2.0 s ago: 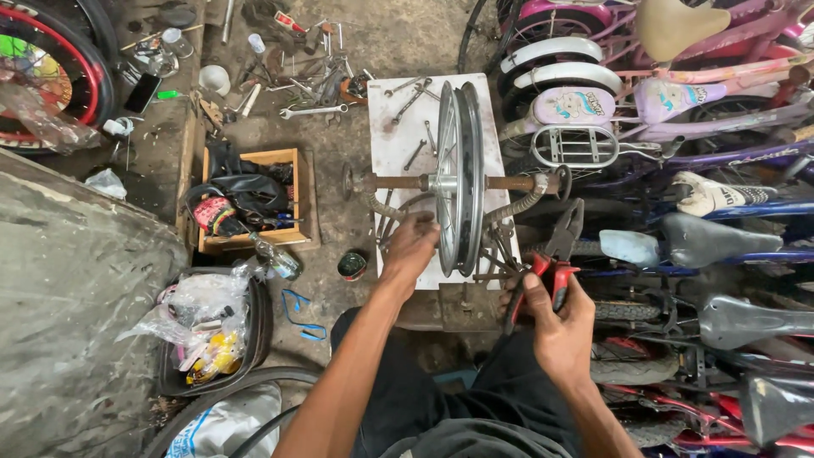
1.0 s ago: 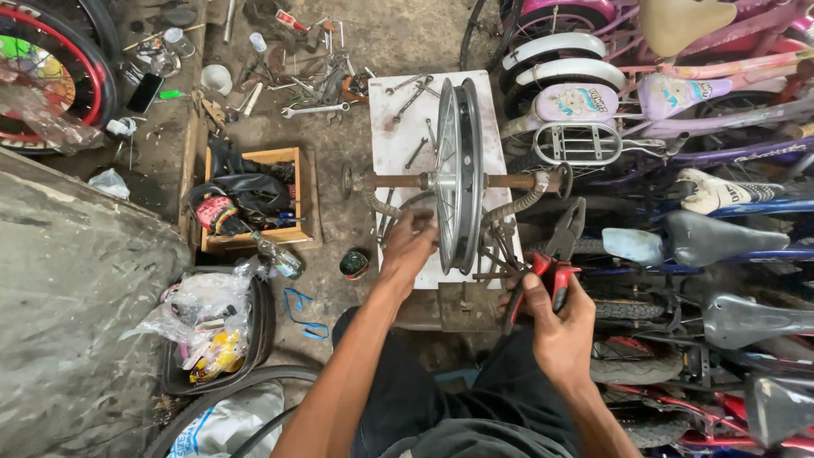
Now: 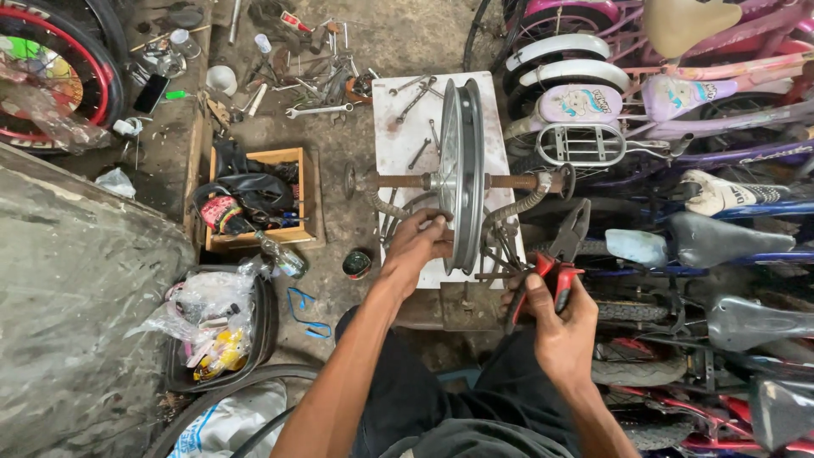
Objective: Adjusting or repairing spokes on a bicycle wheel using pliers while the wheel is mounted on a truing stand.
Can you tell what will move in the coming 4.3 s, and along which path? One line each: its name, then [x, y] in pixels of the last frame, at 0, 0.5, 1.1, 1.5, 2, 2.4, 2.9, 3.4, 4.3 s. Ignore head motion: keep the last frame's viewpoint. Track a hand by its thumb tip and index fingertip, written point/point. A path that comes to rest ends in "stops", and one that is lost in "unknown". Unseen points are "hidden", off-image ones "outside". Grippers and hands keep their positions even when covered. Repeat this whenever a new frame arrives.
left hand: [442, 220]/[451, 219] [452, 232]/[450, 227] [452, 228]/[448, 224] [450, 227]/[445, 222] [452, 224]/[445, 220] [451, 220]/[448, 225] [453, 221]/[446, 219] [447, 219]/[441, 208] [453, 236]/[447, 210]

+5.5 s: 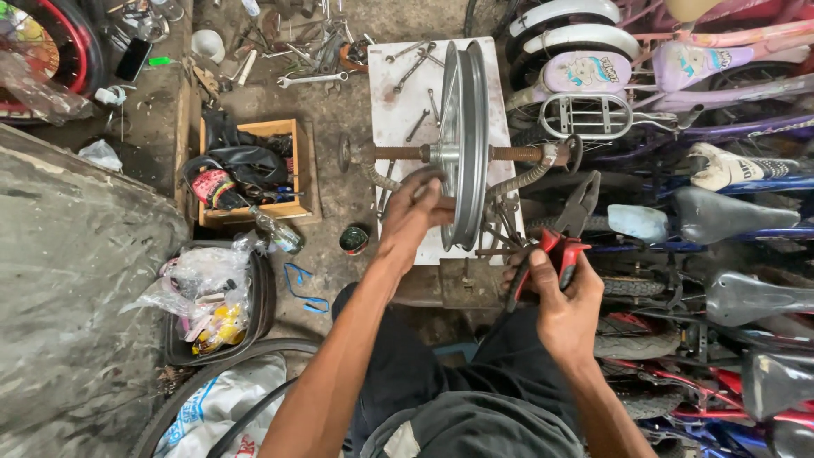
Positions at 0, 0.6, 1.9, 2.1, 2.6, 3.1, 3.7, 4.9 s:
left hand: [437, 184]/[446, 173] [451, 210]/[441, 195] [444, 191]/[453, 209] [422, 176]/[435, 184] [453, 197]/[457, 209] [451, 198]/[450, 200] [423, 175]/[433, 168] [447, 195]/[457, 193]

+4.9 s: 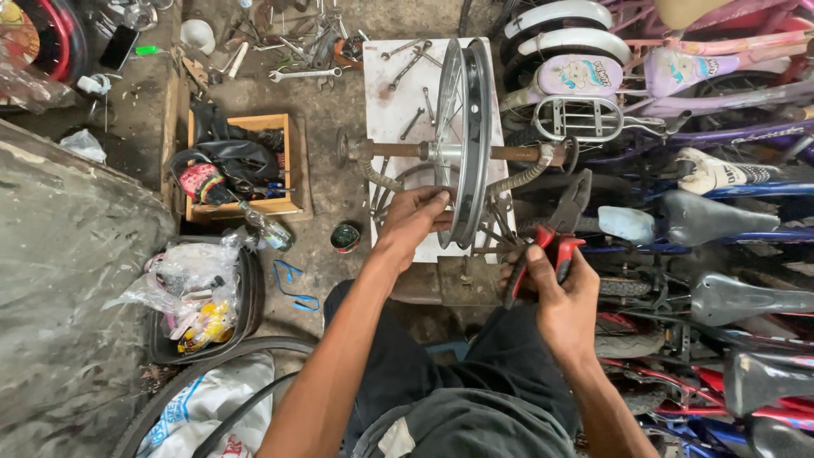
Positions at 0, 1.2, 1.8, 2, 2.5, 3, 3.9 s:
red and black handled pliers: [558, 234] [500, 231] [474, 201] [473, 197] [457, 197] [448, 194] [456, 186]
small silver spoked bicycle wheel: [462, 148] [474, 150] stops
left hand: [447, 194]/[456, 193] [456, 243]/[466, 219] [456, 241]/[462, 242] [458, 238]/[459, 224] [416, 227]/[428, 226] [406, 222]/[418, 207] [445, 235]/[447, 224]
right hand: [535, 248]/[528, 247] [504, 261]/[471, 237] [472, 228]/[453, 204] [469, 220]/[446, 199] [445, 190]/[421, 202] [433, 187]/[415, 201] [439, 180]/[429, 193]

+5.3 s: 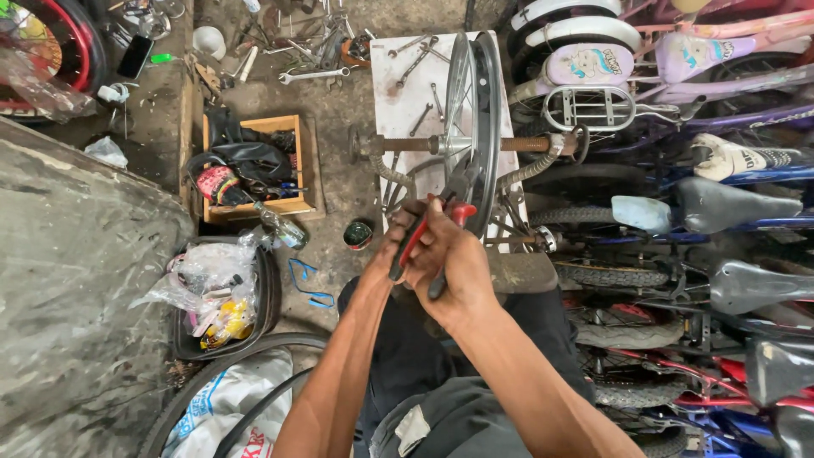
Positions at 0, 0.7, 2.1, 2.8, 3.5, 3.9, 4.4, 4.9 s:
red and black handled pliers: [448, 204] [510, 233] [550, 158] [553, 165] [557, 172] [558, 165] [602, 151] [555, 223]
left hand: [417, 208]/[432, 204] [470, 219]/[472, 196] [482, 201]/[478, 196] [485, 203]/[474, 189] [483, 205]/[473, 191] [480, 204]/[476, 190] [480, 202]/[474, 188] [478, 203]/[464, 183]
right hand: [438, 204]/[415, 209] [494, 249]/[476, 241] [581, 173]/[603, 181] [583, 180]/[590, 179] [605, 187]/[580, 169] [593, 182]/[588, 173] [615, 175]/[619, 180] [534, 233]/[522, 244]

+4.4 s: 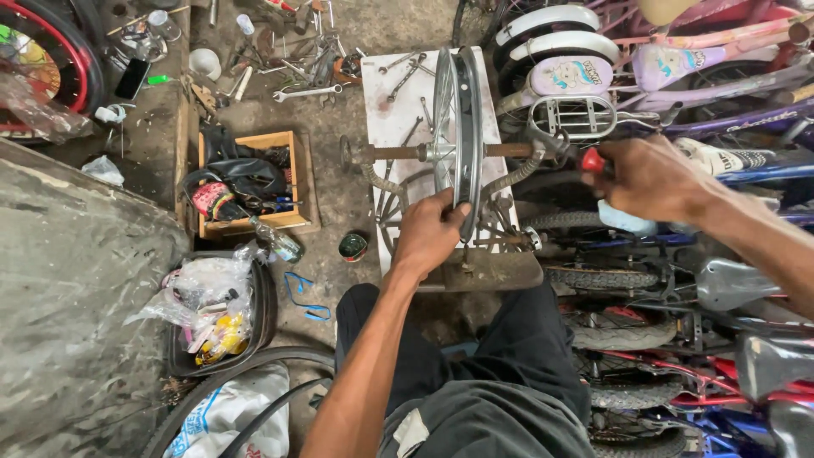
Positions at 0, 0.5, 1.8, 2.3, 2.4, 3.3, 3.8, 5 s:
red and black handled pliers: [582, 156] [539, 226] [550, 229] [550, 228] [550, 229] [548, 231] [546, 229] [515, 208]
left hand: [468, 208]/[462, 195] [465, 208]/[451, 190] [462, 225]/[450, 210] [467, 245]/[455, 235] [470, 241]/[449, 231] [459, 246]/[448, 227] [449, 244]/[446, 230] [460, 217]/[449, 195]
right hand: [595, 179]/[600, 184] [519, 236]/[509, 248] [533, 239]/[517, 246] [534, 239]/[519, 241] [534, 240]/[518, 242] [532, 243]/[517, 243] [529, 241]/[514, 249] [497, 240]/[516, 210]

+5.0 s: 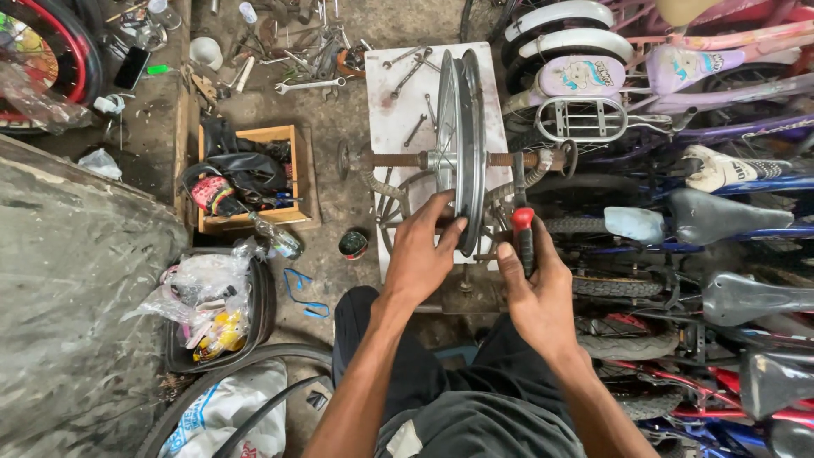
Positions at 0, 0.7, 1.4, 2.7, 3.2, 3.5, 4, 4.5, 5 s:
red and black handled pliers: [521, 214] [527, 211] [524, 212] [553, 225] [524, 250] [501, 249] [464, 218] stops
left hand: [464, 222]/[453, 198] [462, 224]/[451, 164] [441, 258]/[448, 238] [457, 241]/[451, 228] [461, 232]/[451, 212] [457, 230]/[454, 211] [452, 233]/[460, 237] [436, 221]/[448, 228] [446, 227]/[460, 232]
right hand: [502, 247]/[522, 215] [507, 244]/[522, 214] [505, 244]/[519, 213] [532, 258]/[535, 230] [516, 271]/[499, 258] [496, 275]/[476, 256] [464, 248]/[444, 227] [464, 220]/[440, 224] [470, 225]/[446, 229]

